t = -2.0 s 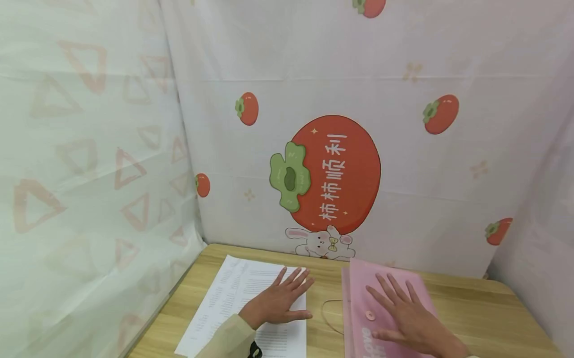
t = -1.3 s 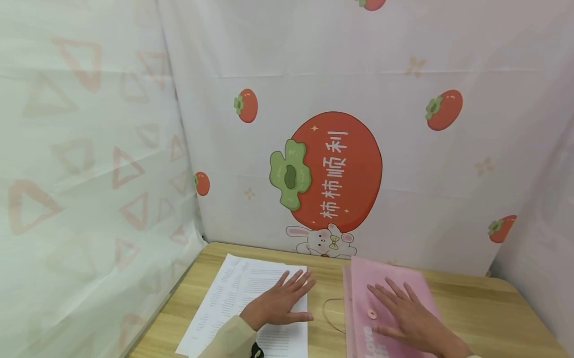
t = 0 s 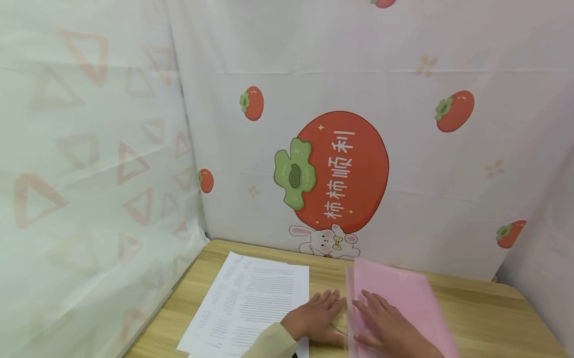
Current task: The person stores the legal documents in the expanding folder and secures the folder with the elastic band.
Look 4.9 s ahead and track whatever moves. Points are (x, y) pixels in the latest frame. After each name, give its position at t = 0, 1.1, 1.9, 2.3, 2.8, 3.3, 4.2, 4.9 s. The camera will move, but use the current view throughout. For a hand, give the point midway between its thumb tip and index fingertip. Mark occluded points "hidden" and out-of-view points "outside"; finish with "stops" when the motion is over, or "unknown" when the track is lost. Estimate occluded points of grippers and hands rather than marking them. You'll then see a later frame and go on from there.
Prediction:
right hand: (355, 322) (351, 324) (351, 327) (352, 328) (356, 330) (357, 328) (365, 316) (373, 308)

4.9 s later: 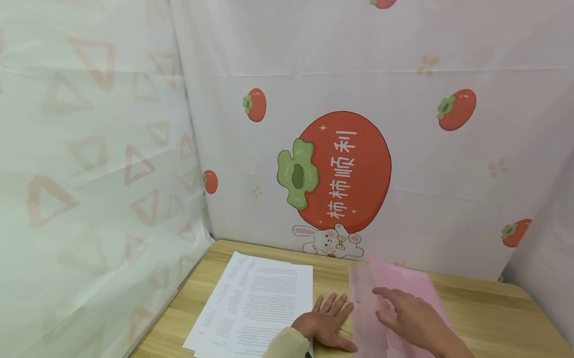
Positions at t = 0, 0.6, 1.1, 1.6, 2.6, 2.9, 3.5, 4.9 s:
right hand: (376, 307) (385, 303) (394, 298) (409, 310) (424, 308) (426, 304) (422, 302) (415, 301)

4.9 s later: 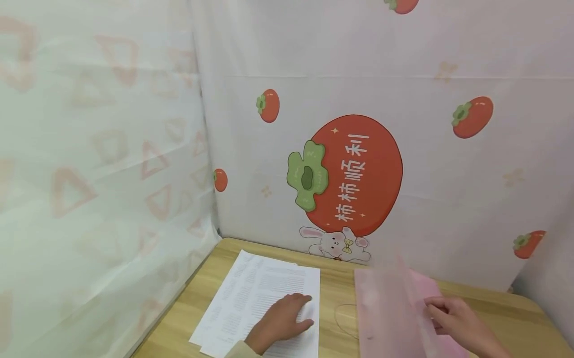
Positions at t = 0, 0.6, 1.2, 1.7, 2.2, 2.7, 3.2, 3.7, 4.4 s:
left hand: (313, 314) (256, 309) (259, 312) (259, 312) (260, 312) (261, 313) (260, 311) (261, 310) (260, 305)

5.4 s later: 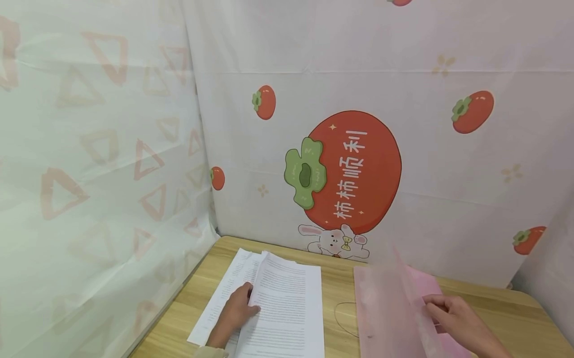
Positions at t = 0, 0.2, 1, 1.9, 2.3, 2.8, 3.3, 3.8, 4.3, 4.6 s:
white printed document: (285, 308) (286, 308) (284, 306) (292, 302) (301, 302) (318, 304) (329, 307) (336, 310) (341, 310) (343, 309)
left hand: (256, 302) (257, 302) (256, 291) (265, 289) (273, 289) (287, 291) (298, 295) (304, 296) (310, 294) (311, 292)

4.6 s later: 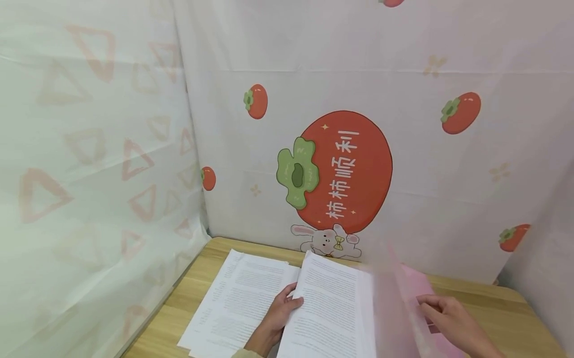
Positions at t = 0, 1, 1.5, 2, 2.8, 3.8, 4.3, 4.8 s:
white printed document: (335, 309) (344, 308) (345, 308) (347, 307) (355, 310) (366, 311) (372, 311) (377, 312)
left hand: (304, 293) (309, 289) (311, 290) (313, 294) (322, 301) (337, 296) (344, 298) (345, 303)

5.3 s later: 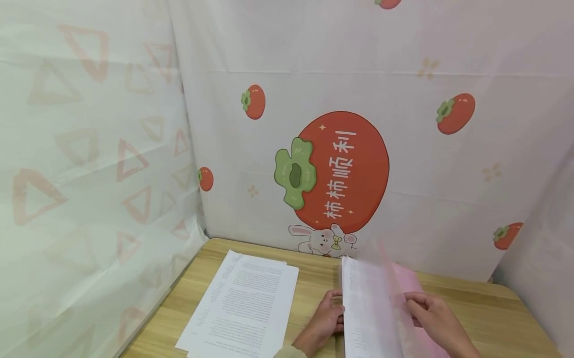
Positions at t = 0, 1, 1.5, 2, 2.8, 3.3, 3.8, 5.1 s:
left hand: (347, 304) (358, 309) (359, 308) (350, 308) (313, 303) (271, 301) (243, 297) (231, 306)

